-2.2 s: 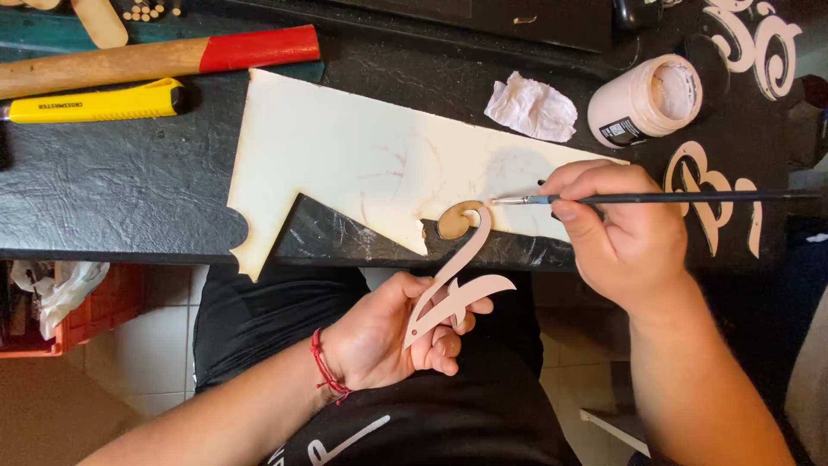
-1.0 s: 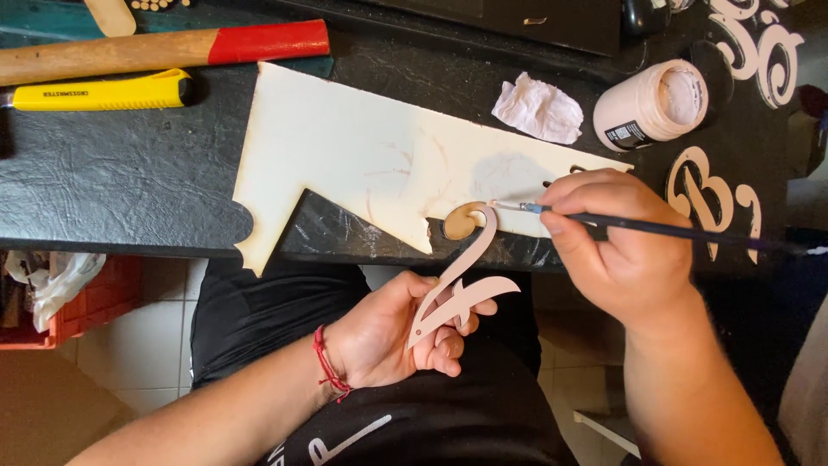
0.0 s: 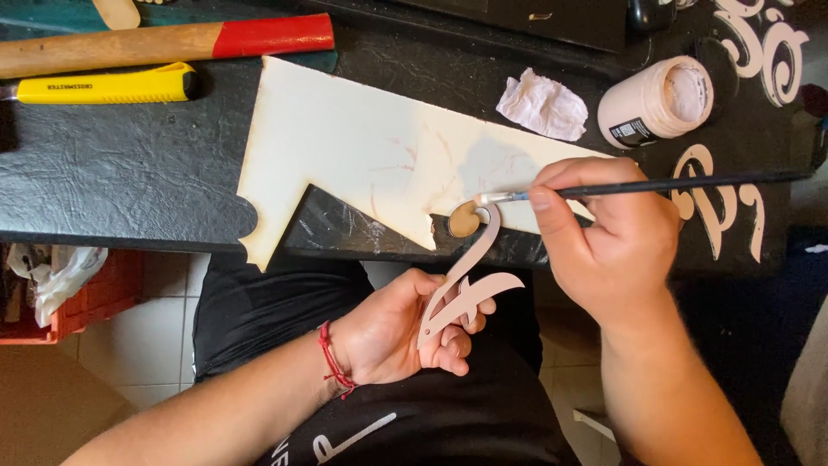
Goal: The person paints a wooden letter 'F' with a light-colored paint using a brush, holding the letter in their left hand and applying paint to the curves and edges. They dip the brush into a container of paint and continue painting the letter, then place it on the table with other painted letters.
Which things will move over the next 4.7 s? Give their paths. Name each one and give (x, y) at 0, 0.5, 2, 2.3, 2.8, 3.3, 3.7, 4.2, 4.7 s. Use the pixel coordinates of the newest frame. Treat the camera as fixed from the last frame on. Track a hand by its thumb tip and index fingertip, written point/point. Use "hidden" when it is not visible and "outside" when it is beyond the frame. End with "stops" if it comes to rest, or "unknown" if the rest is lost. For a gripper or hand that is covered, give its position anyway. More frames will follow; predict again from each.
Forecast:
black-handled paintbrush: (647, 185) (639, 179) (594, 220) (639, 187) (641, 174) (639, 180) (619, 180) (594, 169) (602, 222)
right hand: (540, 183)/(555, 181) (536, 190)/(549, 188) (512, 203)/(526, 193) (537, 185)/(551, 181) (553, 169)/(567, 168) (547, 175)/(558, 172) (523, 177)/(537, 175) (509, 188)/(519, 184) (514, 225)/(527, 215)

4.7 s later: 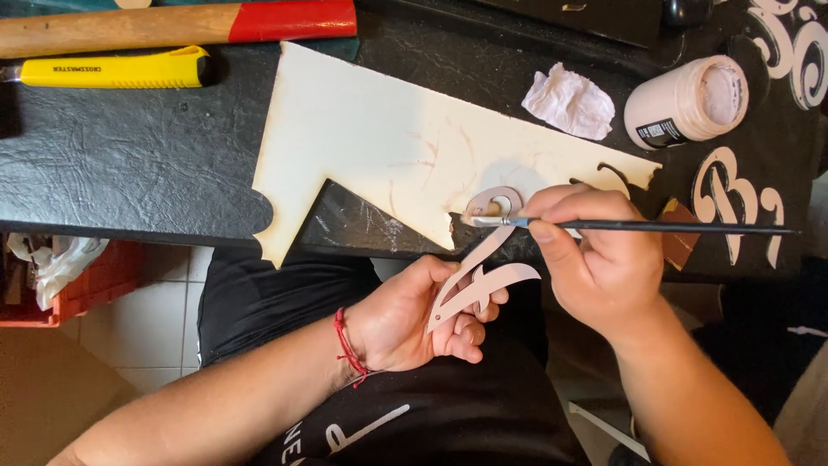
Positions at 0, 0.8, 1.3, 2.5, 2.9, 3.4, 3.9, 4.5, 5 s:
black-handled paintbrush: (634, 227) (659, 198) (656, 184) (645, 201) (653, 198) (676, 200) (658, 202) (637, 178) (696, 151)
left hand: (463, 273)/(504, 301) (461, 265)/(508, 286) stops
right hand: (539, 226)/(553, 216) (561, 199)/(579, 194) (560, 189)/(577, 187) (557, 191)/(572, 187) (561, 189)/(580, 184) (586, 195)/(603, 193) (559, 189)/(577, 185) (538, 182)/(549, 178) (594, 148)/(606, 150)

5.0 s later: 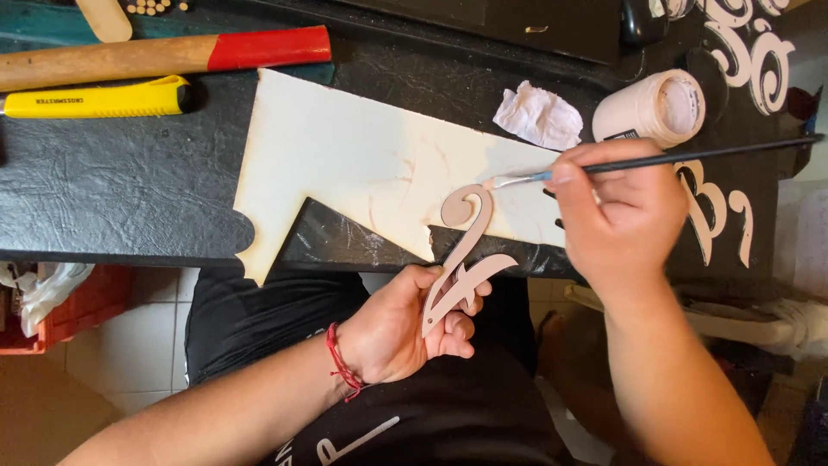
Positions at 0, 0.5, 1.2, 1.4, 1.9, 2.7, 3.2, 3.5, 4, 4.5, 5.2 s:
wooden script letter A: (462, 251) (460, 252) (461, 253) (459, 253) (460, 253) (461, 251) (459, 252) (459, 252) (459, 251) (473, 270) (520, 354)
black-handled paintbrush: (653, 160) (672, 218) (672, 198) (645, 193) (661, 183) (629, 170) (657, 161) (653, 163) (636, 159) (734, 324) (613, 452)
left hand: (442, 274)/(489, 293) (441, 274)/(488, 292) (444, 275)/(490, 294) (443, 275)/(488, 294) (442, 274)/(489, 296) (442, 274)/(489, 292) (440, 273)/(488, 293) (439, 274)/(486, 294) (439, 272)/(486, 294) (442, 280)/(504, 316) (484, 372)/(536, 412)
right hand: (561, 159)/(572, 161) (594, 204)/(613, 206) (600, 178)/(618, 183) (551, 188)/(566, 189) (581, 170)/(599, 177) (553, 170)/(559, 168) (571, 153)/(586, 162) (570, 151)/(583, 160) (555, 150)/(559, 152) (785, 351)/(748, 330) (576, 419)/(599, 389)

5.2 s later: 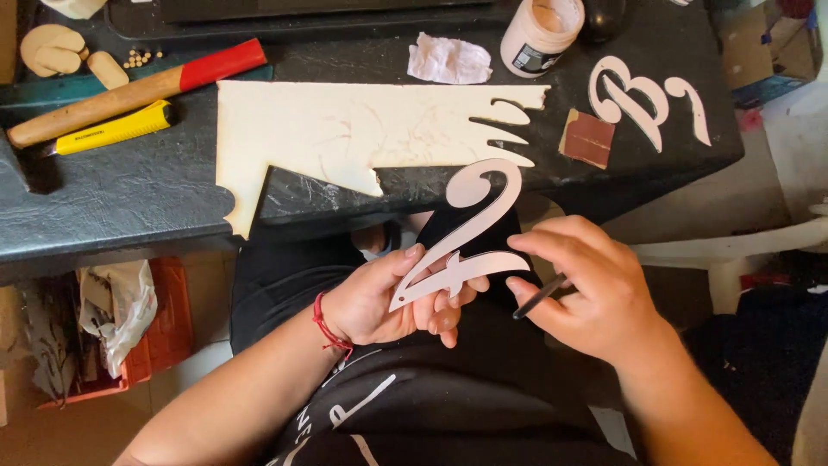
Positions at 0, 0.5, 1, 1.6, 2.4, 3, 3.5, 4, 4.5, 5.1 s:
wooden script letter A: (457, 241) (491, 246) (704, 150) (779, 22) (701, 38) stops
black-handled paintbrush: (543, 294) (527, 295) (695, 196) outside (783, 25) (746, 132) (787, 120) (706, 165) (532, 165) (609, 121)
small comma-shaped wooden piece: (695, 105) (695, 105) (695, 105) (695, 105) (695, 105) (707, 110) (725, 106) (615, 140) (538, 155) (516, 146)
left hand: (417, 249)/(483, 288) (448, 245)/(481, 295) (419, 215)/(515, 281) (430, 274)/(451, 222) (427, 234)/(426, 219) (430, 224)/(429, 224) (429, 225)/(428, 222) (442, 192)/(466, 184) (511, 163)/(506, 160) (483, 181)/(476, 192)
right hand: (511, 278)/(516, 242) (517, 268)/(518, 254) (697, 228)/(660, 207) (785, 70)/(796, 74) (759, 53)/(755, 42) (718, 133)/(743, 126) (760, 138)/(745, 139) (661, 158)/(656, 165) (504, 184)/(506, 213) (518, 139)/(520, 133)

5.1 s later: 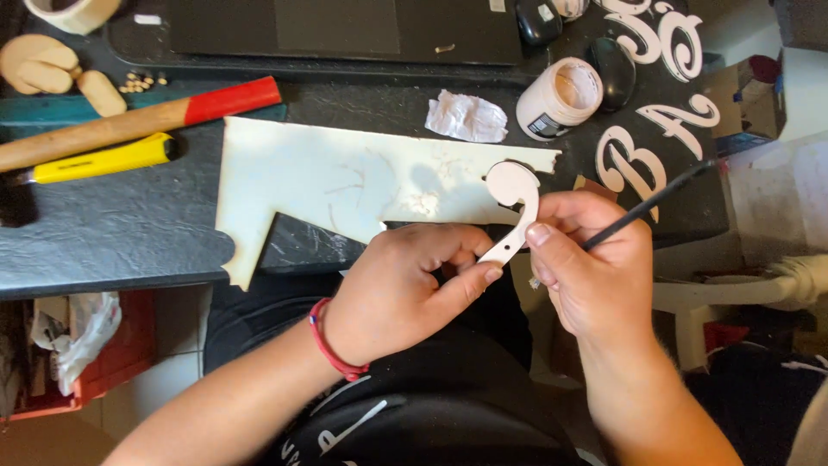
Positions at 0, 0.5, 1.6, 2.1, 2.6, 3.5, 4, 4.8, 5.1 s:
black-handled paintbrush: (621, 224) (820, 181) (658, 68) (724, 64) (726, 74) (550, 202) (534, 198) (530, 168) (524, 167)
small comma-shaped wooden piece: (524, 224) (433, 171) (353, 168) (371, 174) (375, 177) (392, 195) (391, 178) (386, 172) (385, 172)
left hand: (494, 270)/(486, 277) (419, 219)/(429, 197) (357, 222)/(363, 204) (374, 209)/(381, 214) (380, 213)/(386, 219) (382, 226)/(384, 232) (377, 207)/(359, 184) (361, 188)/(358, 189) (362, 190)/(360, 189)
right hand: (530, 226)/(532, 217) (803, 153)/(728, 163) (620, 72)/(621, 69) (662, 64)/(662, 67) (660, 71)/(654, 73) (486, 187)/(495, 189) (475, 184)/(482, 185) (468, 168)/(472, 176) (457, 164)/(458, 170)

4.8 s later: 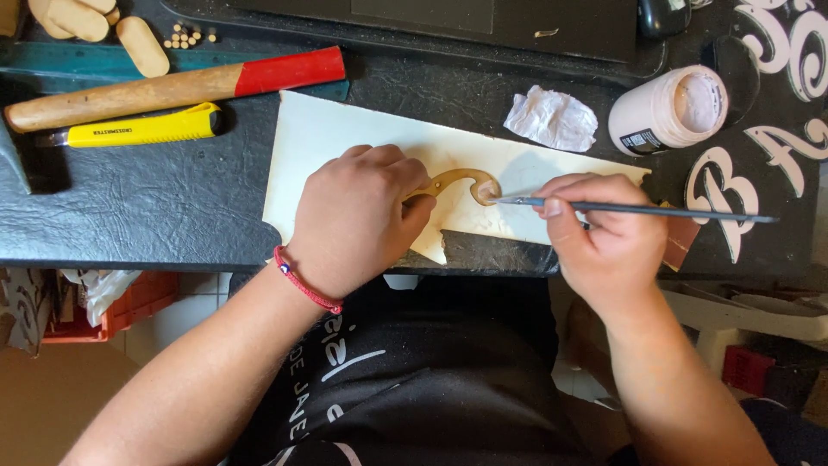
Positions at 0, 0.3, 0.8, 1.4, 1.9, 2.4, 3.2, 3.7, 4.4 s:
black-handled paintbrush: (630, 208) (624, 208) (633, 193) (636, 186) (637, 193) (631, 193) (641, 201) (635, 191) (651, 185)
left hand: (420, 193)/(415, 192) (420, 195)/(416, 192) (421, 190)/(409, 199) (418, 190)/(404, 202) stops
right hand: (550, 192)/(553, 202) (538, 186)/(539, 195) (551, 179)/(562, 184) (545, 179)/(555, 186) (548, 185)/(555, 185) (548, 194)/(551, 192) (545, 193)/(556, 193) (551, 192)/(556, 192) (559, 179)/(567, 186)

